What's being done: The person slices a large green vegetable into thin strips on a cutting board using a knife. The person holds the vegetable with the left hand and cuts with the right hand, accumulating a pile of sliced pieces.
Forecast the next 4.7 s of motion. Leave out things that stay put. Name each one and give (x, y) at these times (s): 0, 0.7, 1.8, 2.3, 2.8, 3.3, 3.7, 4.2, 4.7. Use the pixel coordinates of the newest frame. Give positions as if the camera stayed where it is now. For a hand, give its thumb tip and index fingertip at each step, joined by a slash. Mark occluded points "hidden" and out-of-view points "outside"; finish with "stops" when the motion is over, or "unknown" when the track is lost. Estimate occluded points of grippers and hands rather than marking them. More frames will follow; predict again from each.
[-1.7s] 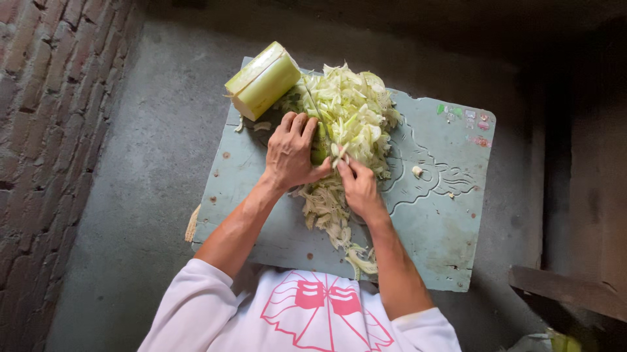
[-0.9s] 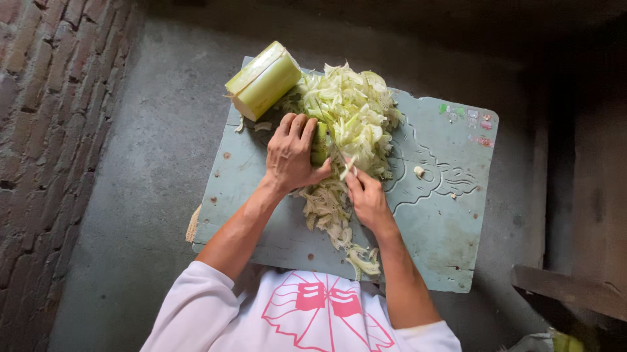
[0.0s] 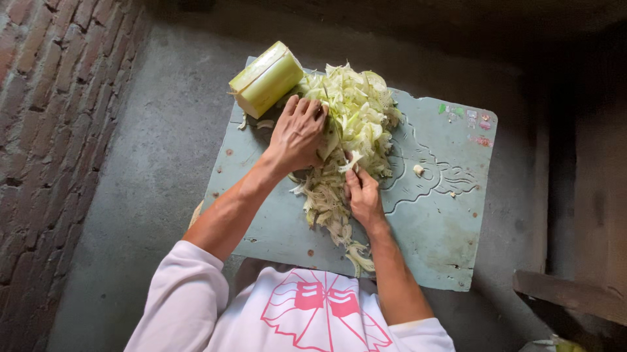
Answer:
kitchen knife with dark handle: (342, 147) (345, 168) (344, 166) (333, 132) (337, 154) (340, 154) (342, 141) (348, 176) (347, 178)
left hand: (317, 164)/(322, 105) (322, 165)/(319, 111) (320, 164)/(320, 116) (320, 164)/(321, 113) (322, 168)/(313, 128) (321, 168)/(316, 129) (326, 174)/(326, 120) (323, 174)/(317, 132) (324, 173)/(316, 136)
right hand: (348, 172)/(344, 156) (354, 198)/(353, 180) (351, 199)/(352, 181) (343, 164)/(344, 152) (346, 181)/(346, 173) (346, 179)/(344, 181) (350, 170)/(346, 157) (354, 209)/(354, 189) (352, 209)/(353, 190)

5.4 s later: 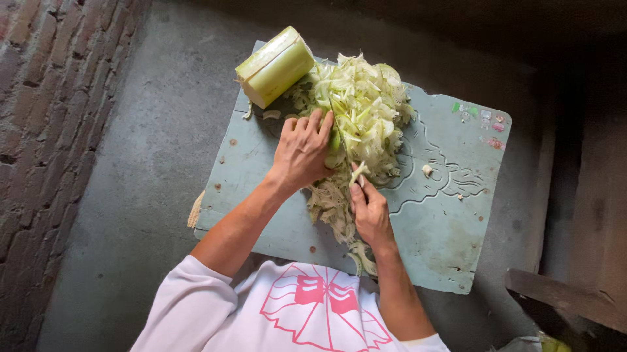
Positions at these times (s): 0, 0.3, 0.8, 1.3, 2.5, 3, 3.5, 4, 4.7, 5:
kitchen knife with dark handle: (346, 152) (354, 178) (342, 132) (351, 176) (354, 158) (357, 187) (351, 163) (351, 164) (342, 142) (350, 159)
left hand: (331, 174)/(328, 116) (330, 172)/(323, 130) (324, 156)/(330, 129) (336, 182)/(326, 125) (341, 176)/(333, 125) (342, 180)/(328, 125) (339, 177)/(326, 126) stops
right hand: (353, 185)/(352, 166) (360, 209)/(358, 192) (352, 164)/(346, 152) (359, 209)/(357, 190) (359, 190)/(358, 171) (367, 220)/(364, 200) (359, 190)/(357, 172) (359, 194)/(357, 177) (352, 173)/(350, 157) (356, 188)/(355, 170)

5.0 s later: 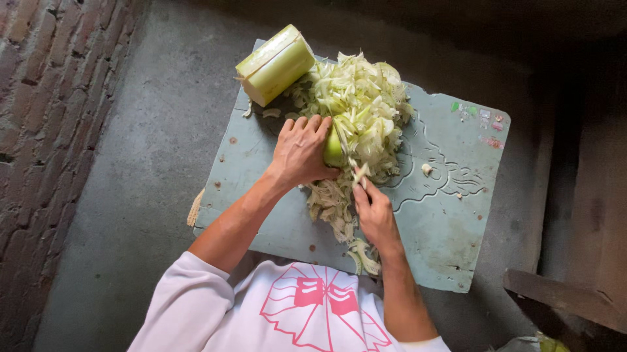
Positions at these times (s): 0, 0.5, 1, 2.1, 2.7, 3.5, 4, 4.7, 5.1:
kitchen knife with dark handle: (350, 158) (343, 145) (344, 142) (341, 136) (353, 156) (348, 150) (348, 145) (357, 184) (348, 158)
left hand: (334, 176)/(327, 120) (334, 175)/(328, 120) (340, 177)/(327, 115) (336, 176)/(328, 122) (342, 179)/(326, 116) (339, 178)/(325, 120) (338, 175)/(326, 119) (336, 154)/(326, 119) (336, 154)/(323, 128)
right hand: (356, 188)/(355, 170) (355, 175)/(353, 161) (356, 169)/(355, 152) (355, 160)/(352, 144) (361, 185)/(359, 166) (359, 178)/(357, 159) (358, 173)/(357, 155) (367, 214)/(365, 194) (359, 187)/(358, 167)

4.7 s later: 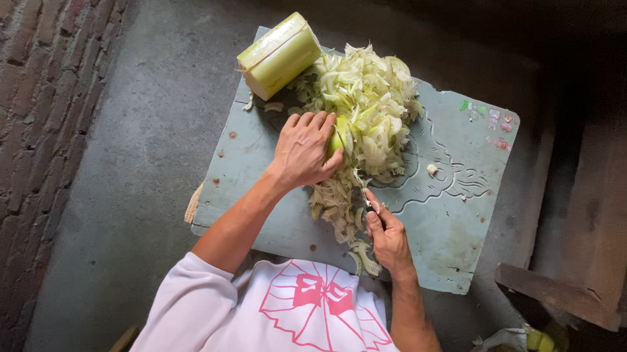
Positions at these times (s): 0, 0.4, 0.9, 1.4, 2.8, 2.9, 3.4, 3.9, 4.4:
kitchen knife with dark handle: (359, 182) (351, 156) (356, 168) (344, 134) (354, 169) (354, 176) (354, 172) (343, 146) (355, 166)
right hand: (367, 213)/(366, 192) (361, 187)/(361, 166) (369, 201)/(364, 181) (358, 159)/(354, 141) (362, 198)/(360, 177) (363, 206)/(361, 186) (362, 200)/(361, 180) (355, 173)/(354, 153) (365, 196)/(362, 178)

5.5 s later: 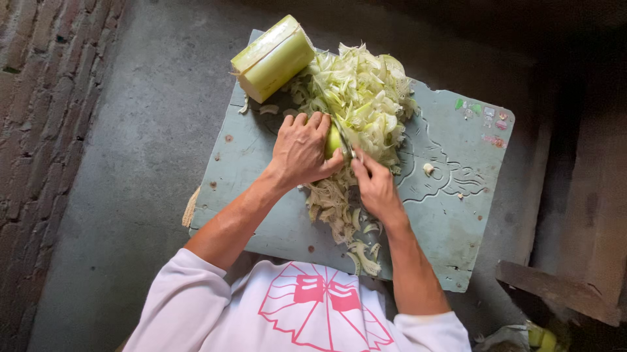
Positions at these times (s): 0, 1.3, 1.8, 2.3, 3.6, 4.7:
kitchen knife with dark handle: (342, 137) (356, 175) (355, 174) (343, 139) (353, 171) (353, 137)
left hand: (338, 152)/(321, 124) (341, 158)/(324, 117) (342, 158)/(327, 115) (343, 157)/(323, 121) (342, 156)/(323, 122) (332, 177)/(327, 110)
right hand: (356, 161)/(356, 147) (361, 204)/(357, 190) (363, 205)/(362, 185) (353, 170)/(349, 161) (363, 200)/(360, 181) (349, 170)/(360, 152)

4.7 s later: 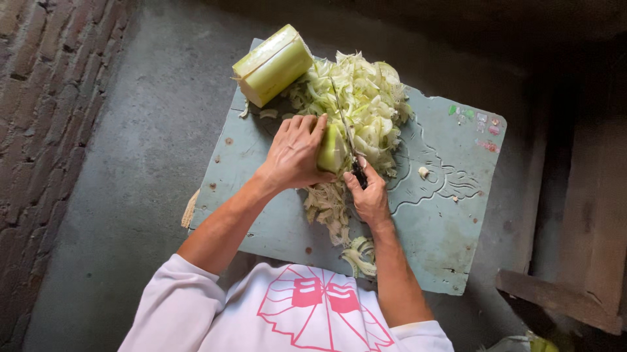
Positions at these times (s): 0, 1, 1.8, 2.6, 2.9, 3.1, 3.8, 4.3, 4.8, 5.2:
kitchen knife with dark handle: (350, 142) (345, 175) (346, 177) (340, 137) (347, 173) (346, 166) (332, 125) (337, 135) (343, 151) (342, 164)
small green vegetable stem piece: (321, 147) (309, 141) (311, 136) stops
left hand: (329, 180)/(323, 115) (312, 161)/(318, 112) (326, 136)/(312, 126) (327, 138)/(313, 125) (326, 137)/(311, 128) (327, 137)/(313, 126) (325, 139)/(313, 122) (324, 139)/(312, 124) (325, 134)/(311, 125) (325, 132)/(310, 123)
right hand: (346, 174)/(357, 156) (356, 209)/(346, 202) (354, 208)/(356, 192) (351, 168)/(348, 158) (353, 202)/(352, 185) (354, 196)/(354, 178) (342, 155)/(344, 143) (348, 170)/(347, 159) (350, 181)/(347, 171) (351, 193)/(350, 177)

